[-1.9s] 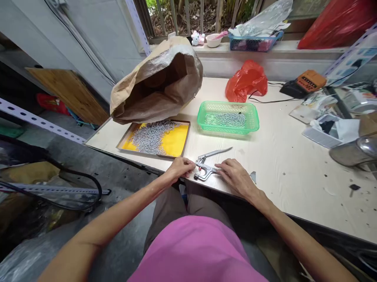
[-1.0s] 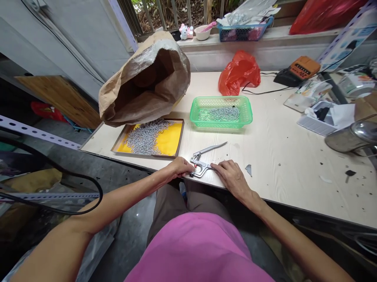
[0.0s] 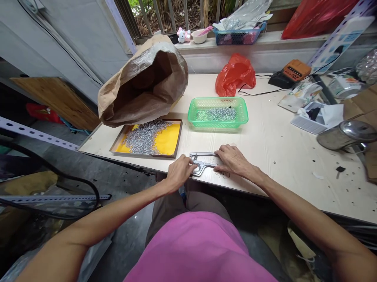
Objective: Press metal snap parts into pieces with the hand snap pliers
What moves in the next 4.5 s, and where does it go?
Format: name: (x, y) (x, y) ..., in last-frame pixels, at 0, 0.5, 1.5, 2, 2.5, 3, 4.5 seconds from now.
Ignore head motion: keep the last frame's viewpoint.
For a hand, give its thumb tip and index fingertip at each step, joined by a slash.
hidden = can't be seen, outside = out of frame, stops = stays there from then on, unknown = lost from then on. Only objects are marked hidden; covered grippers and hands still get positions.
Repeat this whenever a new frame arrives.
silver hand snap pliers: (202, 164) (210, 159) (201, 162) (202, 160) (198, 164) (199, 163) (202, 162)
left hand: (198, 166)/(194, 166) (212, 166)/(212, 156) (220, 173)/(224, 167) (217, 180)/(221, 176) (154, 147)/(151, 149) (155, 148)/(156, 150) (194, 165)/(191, 170)
right hand: (215, 168)/(217, 157) (217, 167)/(218, 158) (211, 144)/(209, 144) (181, 163)/(181, 163) (211, 127)/(211, 123) (211, 166)/(209, 164) (212, 164)/(210, 164)

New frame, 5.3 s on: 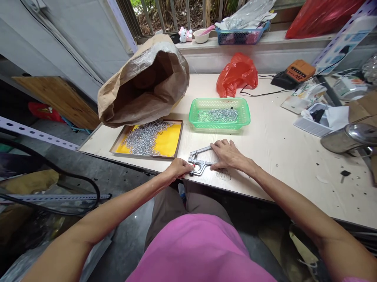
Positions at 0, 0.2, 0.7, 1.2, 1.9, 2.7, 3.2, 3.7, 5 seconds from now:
silver hand snap pliers: (201, 163) (202, 162) (211, 158) (213, 157) (203, 166) (200, 164) (201, 165) (208, 165) (209, 166)
left hand: (195, 167)/(190, 174) (197, 166)/(194, 165) (212, 165)/(212, 154) (214, 161)/(214, 157) (222, 187)/(223, 185) (158, 156)/(158, 160) unknown
right hand: (211, 168)/(211, 148) (211, 166)/(213, 153) (218, 167)/(217, 154) (218, 162)/(219, 154) (194, 167)/(194, 168) (215, 128)/(215, 121) (210, 168)/(210, 169) (219, 166)/(221, 169) (220, 171)/(215, 145)

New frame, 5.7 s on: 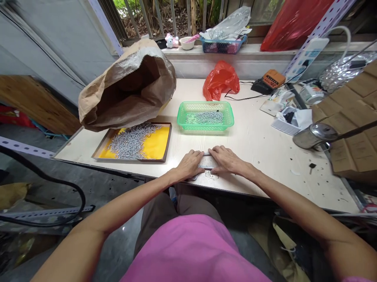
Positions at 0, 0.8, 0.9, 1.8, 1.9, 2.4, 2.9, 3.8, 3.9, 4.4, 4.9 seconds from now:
silver hand snap pliers: (204, 162) (195, 163) (194, 167) (190, 172) (190, 172) (190, 172) (194, 169) (194, 170) (195, 170) (195, 169) (205, 165)
left hand: (205, 170)/(206, 156) (208, 169)/(211, 162) (213, 177)/(218, 169) (153, 154)/(156, 156) (142, 143)/(144, 146) (143, 138)/(145, 142) (186, 169)/(186, 172) (188, 175)/(185, 179) (188, 175)/(185, 179) (188, 174)/(183, 180) (204, 174)/(207, 159)
right hand: (210, 172)/(209, 155) (212, 165)/(211, 156) (213, 157)/(211, 153) (187, 134)/(185, 133) (198, 121)/(197, 118) (205, 165)/(203, 164) (209, 173)/(209, 175) (208, 177)/(204, 150) (207, 176)/(203, 151) (208, 173)/(205, 157) (210, 176)/(208, 157)

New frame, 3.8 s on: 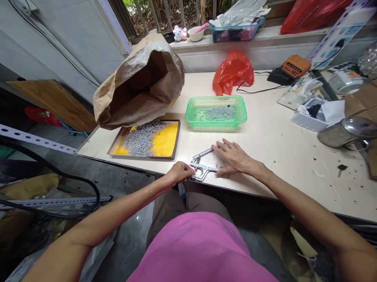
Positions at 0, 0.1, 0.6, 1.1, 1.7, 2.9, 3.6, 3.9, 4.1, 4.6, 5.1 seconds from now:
silver hand snap pliers: (203, 168) (203, 168) (204, 167) (214, 163) (216, 162) (200, 170) (200, 170) (200, 170) (199, 169) stops
left hand: (196, 173)/(193, 177) (196, 173)/(193, 176) (196, 172)/(191, 177) (213, 172)/(217, 157) (218, 167)/(215, 163) (224, 193)/(225, 177) (167, 148)/(166, 141) (157, 144)/(159, 145) (161, 143)/(160, 146) (171, 149)/(172, 150) (187, 166)/(189, 166)
right hand: (217, 175)/(213, 147) (216, 175)/(212, 148) (217, 172)/(214, 154) (220, 175)/(218, 155) (220, 167)/(223, 164) (189, 142)/(185, 143) (218, 126)/(218, 115) (218, 143)/(214, 133) (216, 159)/(211, 153) (214, 175)/(211, 171) (216, 173)/(213, 171)

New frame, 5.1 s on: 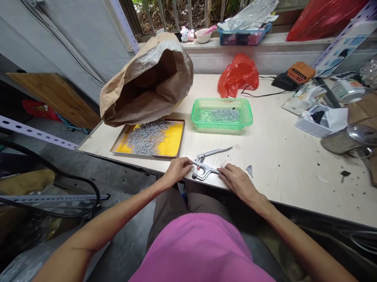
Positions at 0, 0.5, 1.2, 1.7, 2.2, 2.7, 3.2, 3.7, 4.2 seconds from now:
silver hand snap pliers: (206, 168) (206, 167) (206, 169) (207, 169) (215, 166) (217, 165) (207, 163) stops
left hand: (191, 166)/(193, 166) (201, 169)/(195, 173) (202, 174)/(194, 176) (204, 172)/(194, 176) (214, 175)/(217, 160) (221, 172)/(217, 165) (221, 171)/(221, 163) (234, 188)/(233, 175) (211, 194)/(213, 190)
right hand: (221, 174)/(218, 172) (222, 174)/(218, 172) (221, 178)/(220, 152) (221, 175)/(223, 158) (222, 174)/(224, 164) (223, 172)/(225, 168) (225, 161)/(222, 151) (221, 148)/(221, 149) (192, 171)/(194, 173)

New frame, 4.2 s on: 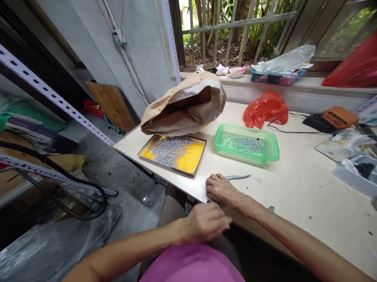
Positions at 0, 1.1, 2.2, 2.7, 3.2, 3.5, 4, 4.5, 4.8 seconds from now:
silver hand snap pliers: (223, 190) (223, 192) (223, 192) (224, 192) (234, 191) (236, 191) (223, 187) (218, 192) (219, 193)
left hand: (226, 224)/(229, 220) (217, 190)/(213, 193) (217, 196)/(209, 199) (216, 196)/(209, 199) (233, 201)/(239, 184) (239, 202)/(238, 189) (238, 201)/(241, 192) (250, 230)/(252, 213) (245, 242)/(243, 228)
right hand: (207, 192)/(209, 194) (240, 202)/(237, 201) (236, 205)/(237, 178) (236, 203)/(239, 183) (239, 208)/(241, 188) (242, 204)/(245, 194) (243, 199)/(243, 187) (225, 182)/(222, 180) (203, 191)/(204, 192)

